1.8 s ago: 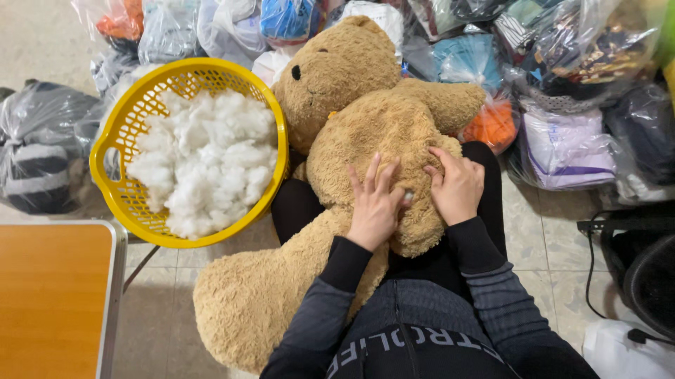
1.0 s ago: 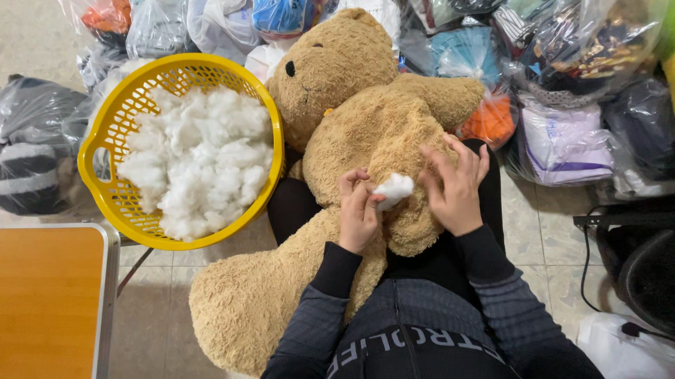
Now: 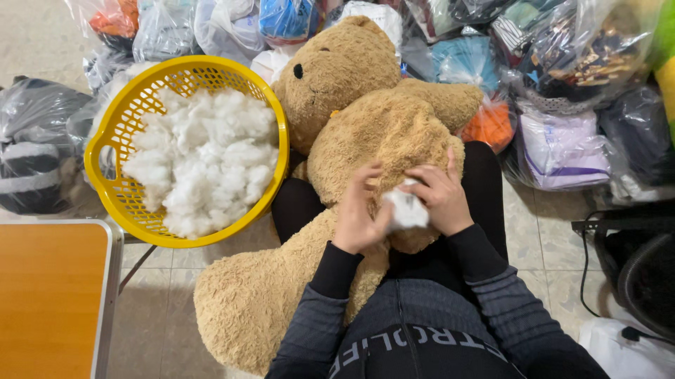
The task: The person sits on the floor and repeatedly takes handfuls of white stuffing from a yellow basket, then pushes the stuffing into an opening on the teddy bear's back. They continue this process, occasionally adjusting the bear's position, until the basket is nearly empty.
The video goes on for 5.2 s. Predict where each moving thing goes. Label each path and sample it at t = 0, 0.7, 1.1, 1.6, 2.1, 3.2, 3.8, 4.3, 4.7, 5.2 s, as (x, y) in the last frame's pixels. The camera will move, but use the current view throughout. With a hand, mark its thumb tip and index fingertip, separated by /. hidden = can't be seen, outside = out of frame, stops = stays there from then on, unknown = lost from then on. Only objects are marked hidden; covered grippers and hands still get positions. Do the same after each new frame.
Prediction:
tan teddy bear: (362, 156) (362, 154) (365, 153) (365, 154) (362, 156) (363, 155) (363, 158) (364, 154) (360, 169) (361, 162)
white stuffing clump: (406, 208) (412, 217) (408, 207) (405, 203) (380, 192) (372, 197) (364, 191) (336, 183) (242, 134) (240, 125)
left hand: (390, 199)/(380, 171) (407, 206)/(411, 181) (404, 205)/(407, 196) (402, 209)/(399, 201) (375, 191)/(370, 180) (370, 189)/(370, 177) (385, 194)/(375, 177) (342, 187)/(337, 168) (233, 188)/(238, 160) (294, 166)/(290, 153)
right hand: (411, 191)/(406, 187) (419, 211)/(414, 207) (417, 182)/(426, 158) (433, 155)/(432, 139) (419, 170)/(436, 147) (414, 195)/(414, 193) (386, 189)/(384, 188) (400, 191)/(401, 186) (389, 213)/(390, 207) (401, 207)/(399, 201)

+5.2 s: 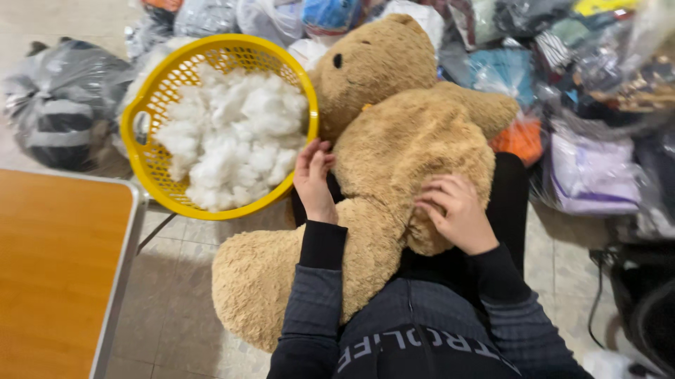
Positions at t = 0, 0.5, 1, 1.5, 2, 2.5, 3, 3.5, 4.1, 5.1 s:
left hand: (319, 154)/(317, 141) (420, 200)/(424, 190) (430, 197)/(428, 182) (429, 198)/(426, 195) (431, 204)/(421, 199) (428, 198)/(421, 196) (435, 204)/(433, 197) (431, 215)/(430, 207) (429, 205)/(430, 186) (427, 191)/(431, 183)
right hand: (421, 207)/(420, 200) (439, 191)/(451, 169) (451, 188)/(462, 147) (457, 184)/(459, 152) (453, 186)/(447, 160) (452, 183)/(455, 158) (473, 167)/(473, 144) (469, 162)/(476, 136) (445, 167)/(460, 149) (441, 162)/(448, 156)

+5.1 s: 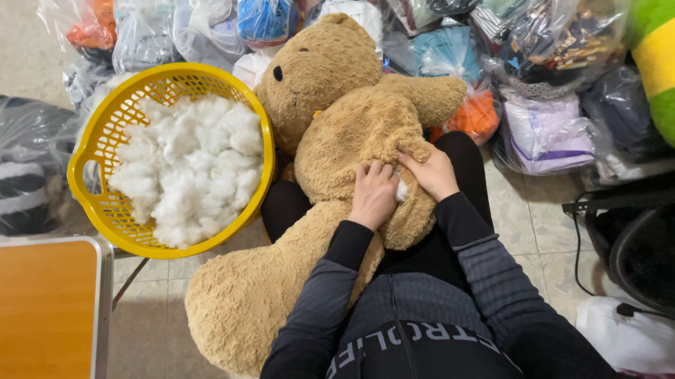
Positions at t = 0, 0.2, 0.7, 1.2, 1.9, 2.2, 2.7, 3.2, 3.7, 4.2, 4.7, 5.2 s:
white stuffing clump: (401, 191) (398, 190) (400, 181) (372, 179) (388, 187) (393, 188) (401, 194) (401, 197) (394, 187) (375, 180) (390, 193) (380, 193)
left hand: (391, 185)/(394, 177) (400, 197)/(392, 187) (401, 204)/(392, 193) (358, 178)/(361, 170) (387, 203)/(390, 177) (381, 192)/(388, 178) (397, 200)/(399, 183) (407, 194)/(399, 187) (398, 197)/(393, 190) (373, 189)/(347, 153) (391, 219)/(393, 169) (390, 201)/(383, 183)
right hand: (400, 155)/(406, 147) (397, 154)/(413, 141) (407, 143)/(418, 130) (395, 160)/(420, 139) (400, 191)/(434, 153) (424, 186)/(429, 152) (421, 190)/(419, 158) (420, 188)/(418, 160) (445, 170)/(442, 141) (401, 193)/(405, 160) (397, 191)/(402, 185) (402, 199)/(399, 185)

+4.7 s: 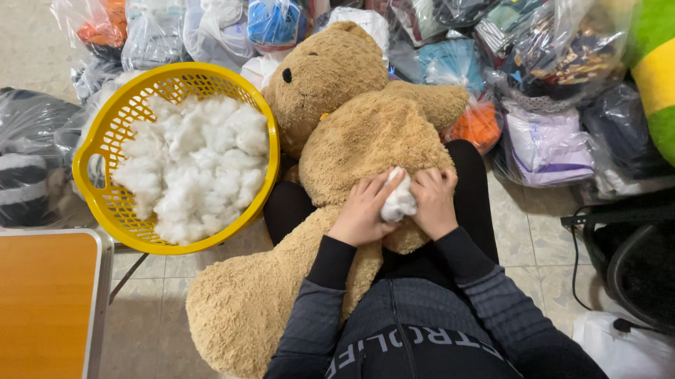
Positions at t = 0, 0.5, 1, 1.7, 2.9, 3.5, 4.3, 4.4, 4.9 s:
white stuffing clump: (398, 197) (388, 197) (368, 203) (306, 185) hidden hidden hidden hidden hidden
white stuffing clump: hidden hidden hidden (404, 186) (404, 186) (403, 192) (401, 199) (403, 202) (401, 209)
left hand: (398, 222)/(403, 174) (397, 205)/(390, 187) (381, 197)/(379, 188) (322, 175)/(313, 164) (400, 208)/(411, 186) (393, 192)/(397, 178) (400, 203)/(394, 196) (403, 208)/(398, 196) (401, 224)/(397, 216)
right hand: (404, 196)/(409, 190) (410, 203)/(408, 189) (418, 174)/(432, 158) (419, 167)/(435, 147) (412, 174)/(438, 150) (409, 167)/(428, 158) (412, 166)/(427, 157) (414, 164)/(428, 155) (421, 161)/(434, 150)

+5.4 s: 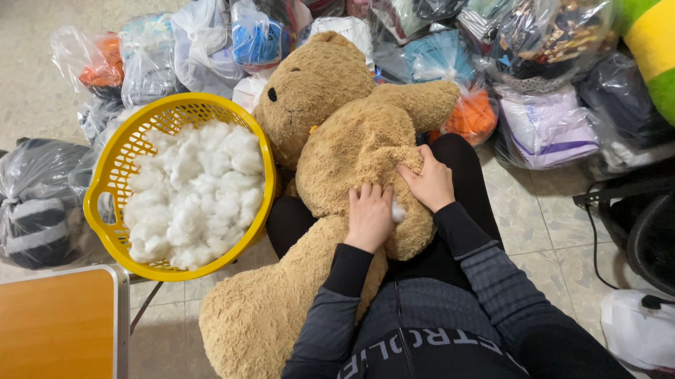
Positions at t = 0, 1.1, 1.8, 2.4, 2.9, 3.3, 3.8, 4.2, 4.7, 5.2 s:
white stuffing clump: (397, 211) (393, 207) (399, 205) (390, 206) (368, 199) (356, 195) (379, 194) (371, 195) (379, 203) (343, 197)
left hand: (393, 215)/(388, 188) (381, 207)/(385, 204) (386, 203)/(402, 176) (392, 198)/(386, 200) (365, 204)/(365, 190) (343, 200)/(348, 182) (390, 227)/(406, 193) (385, 201)/(385, 188) (388, 212)/(384, 197) (342, 189)/(338, 174)

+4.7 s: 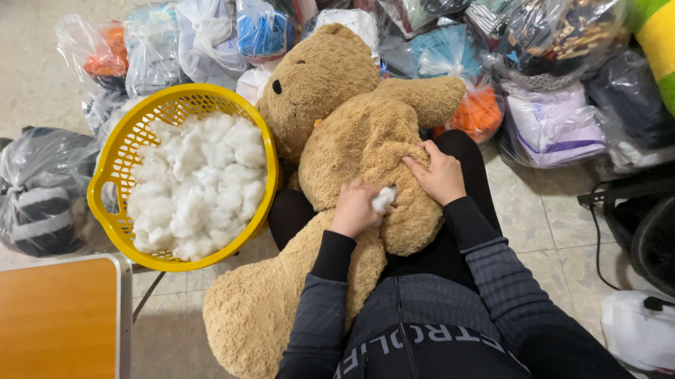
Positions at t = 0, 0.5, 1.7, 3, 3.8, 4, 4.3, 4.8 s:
tan teddy bear: (349, 162) (351, 164) (345, 181) (349, 167) stops
white stuffing clump: (383, 199) (346, 191) (220, 150) hidden hidden hidden hidden hidden
left hand: (391, 208)/(388, 193) (345, 183)/(342, 169) (229, 182)/(222, 168) (405, 204)/(407, 199) (410, 211)/(407, 196) (412, 207)/(407, 196) (413, 198)/(407, 191) (412, 205)/(407, 194)
right hand: (405, 159)/(418, 148) (408, 158)/(425, 146) (379, 202)/(382, 192) (422, 201)/(397, 173) (414, 180)/(428, 142) (424, 180)/(428, 144) (433, 176)/(428, 146) (439, 167)/(430, 145)

